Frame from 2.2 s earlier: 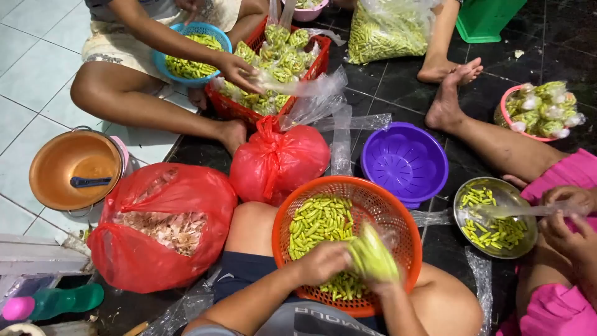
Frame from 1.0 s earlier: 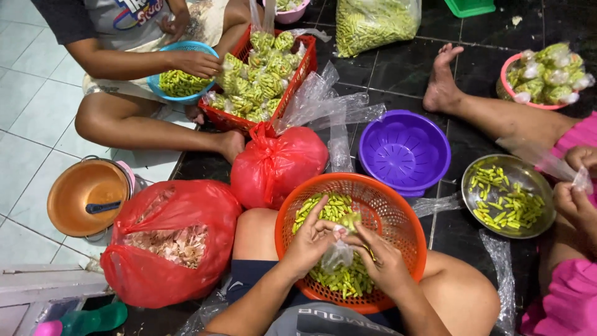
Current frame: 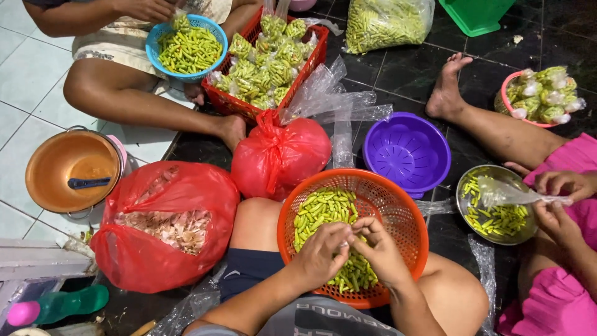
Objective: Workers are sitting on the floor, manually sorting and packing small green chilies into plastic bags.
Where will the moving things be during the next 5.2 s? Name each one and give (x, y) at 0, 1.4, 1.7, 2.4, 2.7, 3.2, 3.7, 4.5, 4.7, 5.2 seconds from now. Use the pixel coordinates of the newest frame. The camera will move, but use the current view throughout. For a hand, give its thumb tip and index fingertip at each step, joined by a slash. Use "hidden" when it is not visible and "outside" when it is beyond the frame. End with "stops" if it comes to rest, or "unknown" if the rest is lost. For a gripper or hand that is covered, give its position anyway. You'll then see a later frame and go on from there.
small clear plastic bag for chilies: hidden (179, 316) (290, 239) (323, 205) (351, 190) (331, 204) (341, 238) (351, 217) (352, 204) (350, 216)
left hand: (343, 245)/(347, 224) (232, 288)/(229, 280) (295, 247)/(283, 223) (348, 247)/(347, 246) (335, 231)/(331, 224) (348, 231)/(343, 229) (352, 246)/(347, 231) (342, 235)/(347, 212) (340, 226)/(341, 203) (337, 229)/(343, 217)
right hand: (351, 241)/(352, 229) (440, 168)/(448, 162) (440, 182)/(445, 175) (372, 231)/(371, 222) (370, 228)/(363, 216) (365, 221)/(362, 212) (353, 229)/(349, 220) (360, 229)/(358, 209) (345, 239)/(349, 223) (358, 234)/(372, 210)

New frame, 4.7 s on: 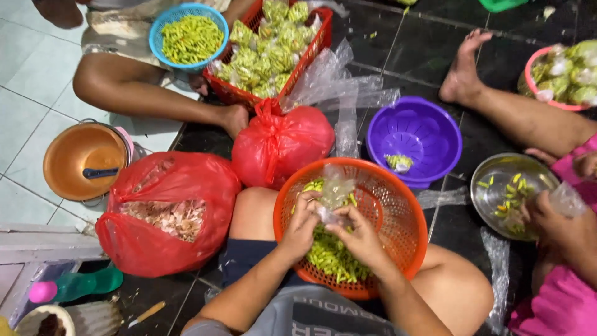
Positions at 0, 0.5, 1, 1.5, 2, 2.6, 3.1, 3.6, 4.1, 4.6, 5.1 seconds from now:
small clear plastic bag for chilies: (334, 194) (332, 206) (325, 220) (314, 230) (296, 222) (307, 209) (321, 211) (326, 215) (325, 216) (317, 212) (323, 215)
left hand: (321, 216)/(322, 194) (318, 219)/(322, 208) (324, 228)/(325, 218) (324, 248)/(326, 214) (305, 225)/(298, 199) (325, 212)/(307, 186) (334, 219)/(319, 193) (337, 229)/(327, 197) (338, 226)/(325, 196) (331, 222)/(314, 196) (334, 226)/(320, 198)
right hand: (328, 229)/(332, 213) (341, 224)/(354, 200) (334, 230)/(332, 222) (318, 240)/(314, 235) (309, 228)/(310, 197) (316, 229)/(319, 208) (351, 223)/(349, 199) (332, 221)/(321, 208) (343, 210)/(337, 197) (330, 246)/(337, 217) (350, 231)/(346, 218)

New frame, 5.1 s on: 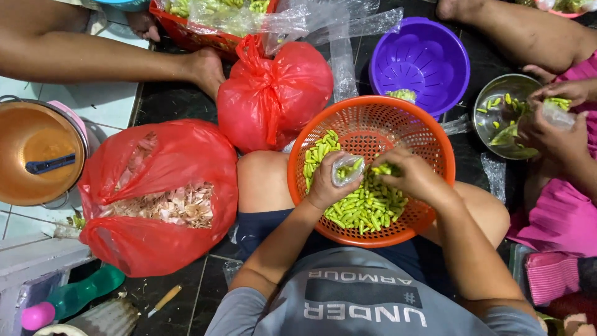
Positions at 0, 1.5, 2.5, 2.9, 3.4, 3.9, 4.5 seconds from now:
small clear plastic bag for chilies: (347, 170) (348, 169) (344, 174) (350, 176) (360, 151) (362, 186) (364, 202)
left hand: (361, 179)/(342, 151) (362, 178)/(339, 149) (361, 184)/(343, 150) (363, 186)/(350, 149) (364, 181)/(365, 142) (362, 173)/(366, 173) (364, 196)/(365, 197)
right hand: (382, 181)/(375, 169) (357, 200)/(363, 182) (361, 180)/(350, 172) (359, 173)/(360, 166) (379, 141)/(375, 129) (396, 154)/(390, 147) (392, 172)/(389, 169)

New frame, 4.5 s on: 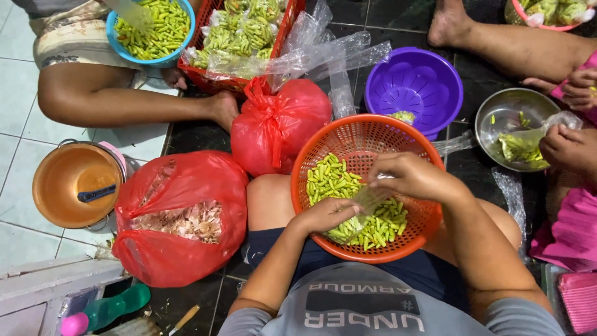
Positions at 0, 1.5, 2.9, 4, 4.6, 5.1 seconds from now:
small clear plastic bag for chilies: (354, 215) hidden (356, 227) (351, 210) (384, 157) (417, 103)
left hand: (355, 209)/(360, 212) (340, 188)/(360, 201) (332, 200)/(320, 175) (340, 210)/(342, 185) (284, 225)/(282, 214) (253, 257)/(249, 250)
right hand: (375, 184)/(373, 181) (352, 183)/(346, 184) (341, 212)/(339, 207) (348, 209)/(341, 191) (402, 141)/(413, 127) (433, 91)/(439, 86)

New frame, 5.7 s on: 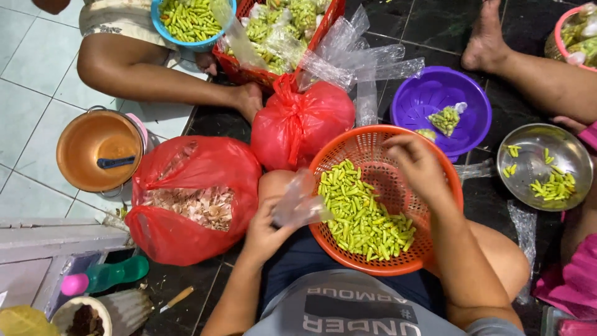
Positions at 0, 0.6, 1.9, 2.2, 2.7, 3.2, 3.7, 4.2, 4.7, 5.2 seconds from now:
small clear plastic bag for chilies: (300, 203) (348, 211) (371, 195) (358, 209) (368, 200) (362, 210) (353, 193) (353, 200) (329, 194) (332, 198)
left hand: (302, 226)/(289, 202) (348, 230)/(337, 184) (342, 207)/(344, 201) (357, 222)/(355, 209) (354, 224)/(351, 214) (355, 233)/(361, 217) (340, 208)/(340, 197) (358, 232)/(355, 183) (348, 205)/(335, 178) (350, 207)/(339, 183)
right hand: (394, 152)/(392, 142) (375, 184)/(369, 186) (384, 204)/(381, 201) (369, 211)/(369, 209) (370, 216)/(370, 216) (374, 204)/(377, 196) (367, 208)/(363, 194) (358, 215)/(360, 197) (362, 205)/(368, 187) (335, 233)/(353, 205)

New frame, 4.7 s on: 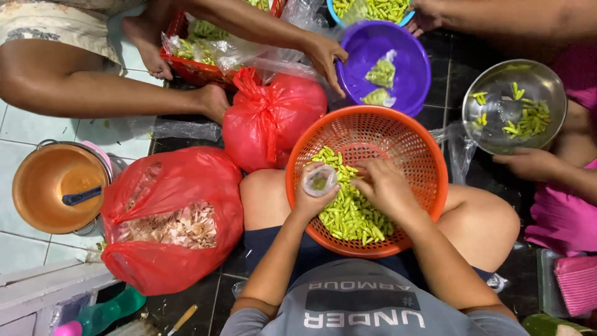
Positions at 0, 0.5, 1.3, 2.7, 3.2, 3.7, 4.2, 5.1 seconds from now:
small clear plastic bag for chilies: (319, 180) (322, 184) (328, 190) (329, 194) (332, 193) (334, 194) (329, 195) (314, 186)
left hand: (340, 188)/(322, 163) (342, 190)/(327, 167) (347, 197)/(332, 172) (347, 201)/(331, 174) (348, 203)/(334, 175) (348, 203)/(334, 175) (349, 206)/(333, 174) (322, 181)/(314, 163)
right hand: (354, 186)/(358, 167) (330, 218)/(345, 185) (364, 193)/(362, 180) (338, 226)/(340, 190) (348, 210)/(349, 189) (363, 196)/(356, 184) (340, 202)/(330, 191) (342, 222)/(344, 188)

